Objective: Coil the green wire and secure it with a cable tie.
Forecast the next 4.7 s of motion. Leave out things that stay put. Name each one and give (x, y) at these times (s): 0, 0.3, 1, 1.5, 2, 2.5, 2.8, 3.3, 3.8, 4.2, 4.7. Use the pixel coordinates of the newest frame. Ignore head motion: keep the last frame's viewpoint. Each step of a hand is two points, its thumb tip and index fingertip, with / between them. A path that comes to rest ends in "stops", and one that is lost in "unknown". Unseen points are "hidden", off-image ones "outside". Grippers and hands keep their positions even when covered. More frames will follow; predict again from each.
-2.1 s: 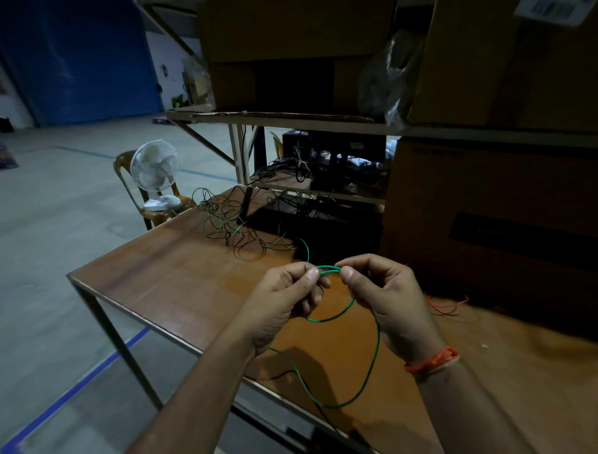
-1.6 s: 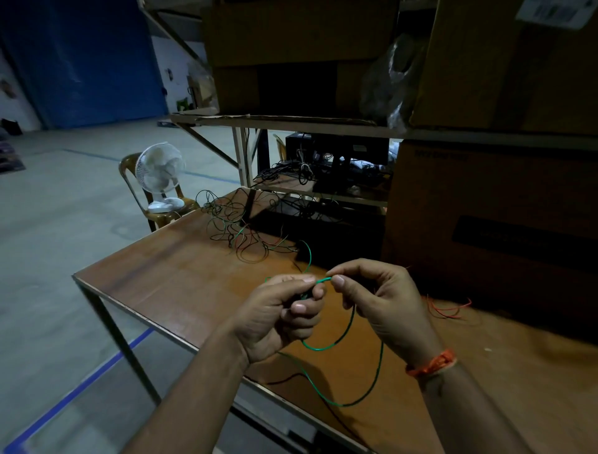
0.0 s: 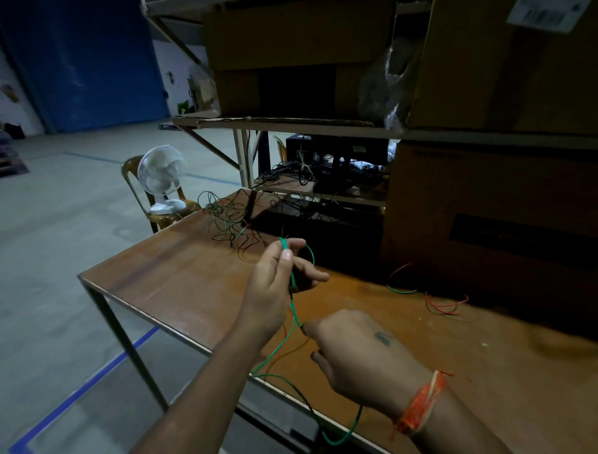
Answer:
green wire: (292, 286) (310, 288) (327, 282) (329, 284) (322, 296) (324, 297) (320, 298) (323, 304) (295, 273) (282, 294) (318, 311)
left hand: (286, 249)/(303, 247) (310, 274)/(324, 280) (305, 258)/(305, 278) (300, 268)/(301, 281) (300, 282)/(302, 293) (306, 272)/(309, 294) (304, 275)/(300, 293) (307, 277)/(312, 297) (264, 259)/(260, 263) (276, 264)/(288, 272) (303, 283)/(305, 306)

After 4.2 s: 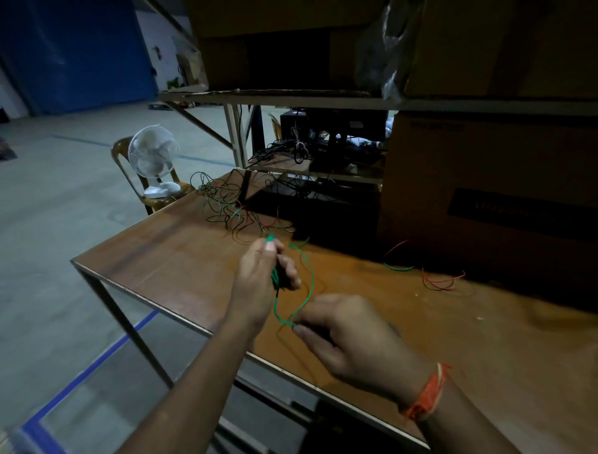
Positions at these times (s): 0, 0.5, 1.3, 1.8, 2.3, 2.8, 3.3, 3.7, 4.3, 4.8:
green wire: (276, 273) (313, 289) (228, 263) (218, 255) (216, 269) (241, 315) (198, 298) (164, 277) (165, 270) (247, 295)
left hand: (269, 243)/(281, 251) (297, 262)/(299, 285) (207, 240)/(206, 253) (197, 233)/(195, 242) (193, 251)/(195, 262) (215, 295)/(221, 312) (177, 277)/(179, 294) (146, 259)/(145, 272) (142, 250)/(139, 263) (218, 268)/(223, 287)
right hand: (295, 328)/(304, 335) (329, 261)/(324, 274) (252, 224)/(256, 234) (232, 244)/(235, 243) (238, 290)/(248, 291) (272, 315)/(277, 321) (211, 279)/(215, 268) unknown

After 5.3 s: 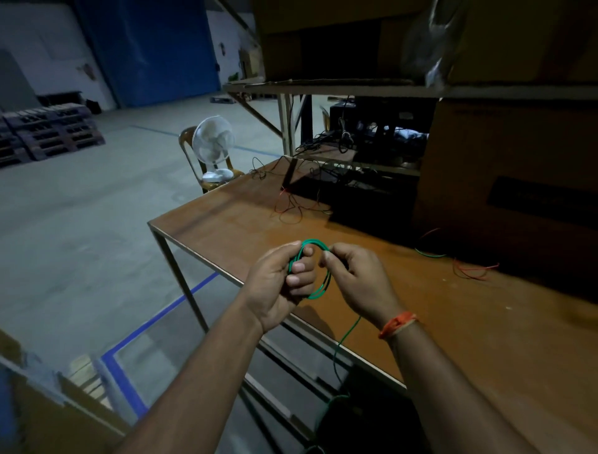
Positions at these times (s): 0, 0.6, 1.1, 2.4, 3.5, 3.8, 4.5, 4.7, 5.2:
green wire: (317, 269) (307, 214) (308, 233) (337, 253) (300, 238) (314, 250) (322, 253) (324, 251) (279, 220)
left hand: (302, 242)/(308, 253) (282, 194)/(286, 195) (313, 209)/(321, 222) (322, 216)/(325, 240) (292, 216)/(302, 238) (308, 222)/(316, 246) (311, 228)/(314, 243) (309, 224)/(307, 237) (257, 208)/(253, 212)
right hand: (326, 253)/(326, 271) (345, 284)/(337, 286) (336, 250)/(338, 255) (348, 221)/(351, 252) (316, 256)/(314, 256) (320, 229)/(319, 226) (337, 219)/(341, 248) (335, 217)/(330, 245) (341, 273)/(340, 272)

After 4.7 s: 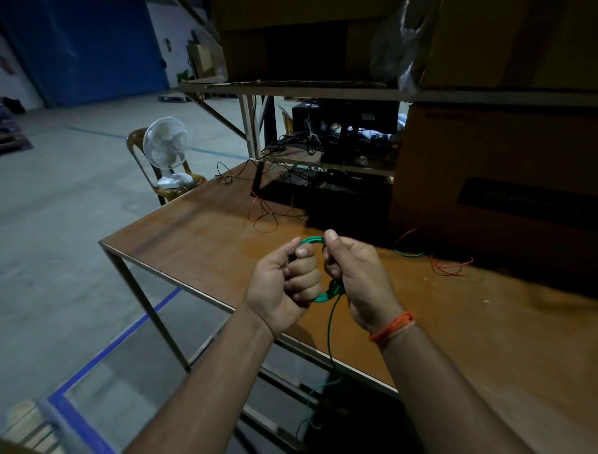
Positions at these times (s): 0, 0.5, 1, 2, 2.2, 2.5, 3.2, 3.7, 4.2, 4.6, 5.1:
green wire: (321, 269) (265, 236) (305, 255) (331, 257) (330, 257) (304, 243) (297, 250) (315, 284) (317, 288) (260, 253) (277, 266)
left hand: (302, 240)/(303, 255) (238, 224)/(236, 229) (296, 236)/(301, 260) (307, 226)/(313, 246) (308, 226)/(312, 246) (270, 223)/(274, 233) (278, 230)/(292, 250) (296, 246)/(302, 274) (287, 253)/(292, 272) (218, 238)/(229, 246) (261, 244)/(276, 272)
right hand: (330, 230)/(326, 261) (335, 287)/(335, 286) (320, 264)/(310, 256) (339, 231)/(339, 234) (338, 231)/(335, 227) (329, 269)/(330, 251) (305, 275)/(304, 272) (319, 248)/(314, 261) (329, 251)/(324, 280) (328, 311)/(329, 310) (278, 285)/(279, 278)

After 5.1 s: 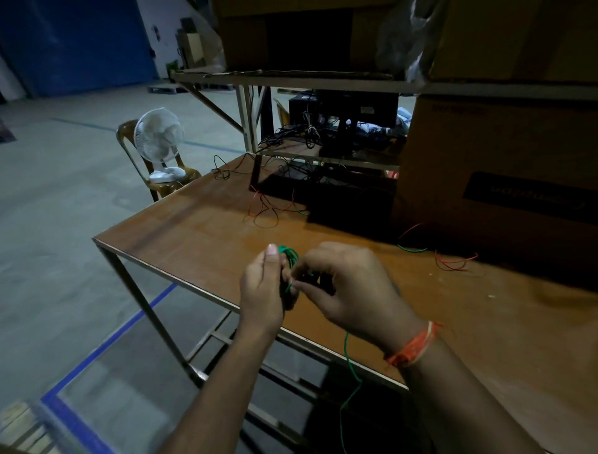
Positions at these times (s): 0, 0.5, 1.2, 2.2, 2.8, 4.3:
green wire: (290, 265) (294, 275) (326, 289) (327, 248) (349, 241) (349, 259)
left hand: (271, 242)/(287, 271) (279, 245)/(289, 269) (315, 255)/(321, 277) (289, 230)/(303, 240) (337, 220)/(338, 251) (325, 230)/(327, 244)
right hand: (293, 285)/(293, 277) (303, 248)/(299, 246) (338, 249)/(336, 274) (393, 305)/(397, 306) (356, 261)/(358, 251) (361, 230)/(356, 263)

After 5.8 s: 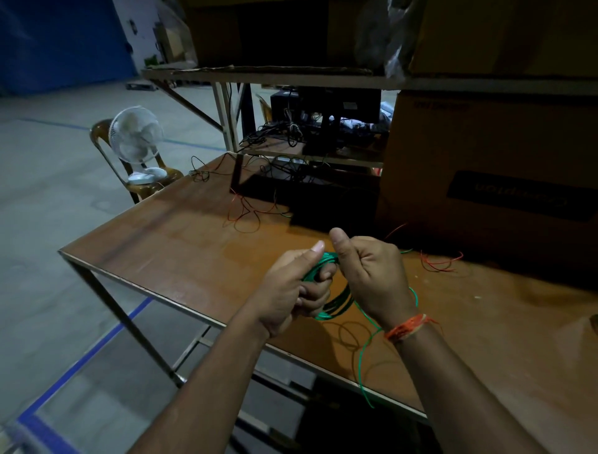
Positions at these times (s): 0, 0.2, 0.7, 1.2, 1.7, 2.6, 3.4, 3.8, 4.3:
green wire: (332, 286) (343, 292) (307, 249) (280, 242) (257, 243) (238, 259) (248, 344) (251, 347) (290, 378)
left hand: (321, 243)/(322, 276) (330, 248)/(330, 276) (269, 226)/(276, 243) (240, 220)/(255, 234) (219, 225)/(233, 236) (198, 240)/(210, 252) (197, 327)/(218, 345) (201, 320)/(220, 344) (266, 330)/(267, 370)
right hand: (339, 229)/(351, 273) (341, 226)/(364, 270) (326, 286)/(326, 284) (350, 291)/(327, 286) (376, 275)/(363, 268) (332, 342)/(318, 332) (359, 426)/(357, 390) (351, 399)/outside (293, 397)/(286, 357)

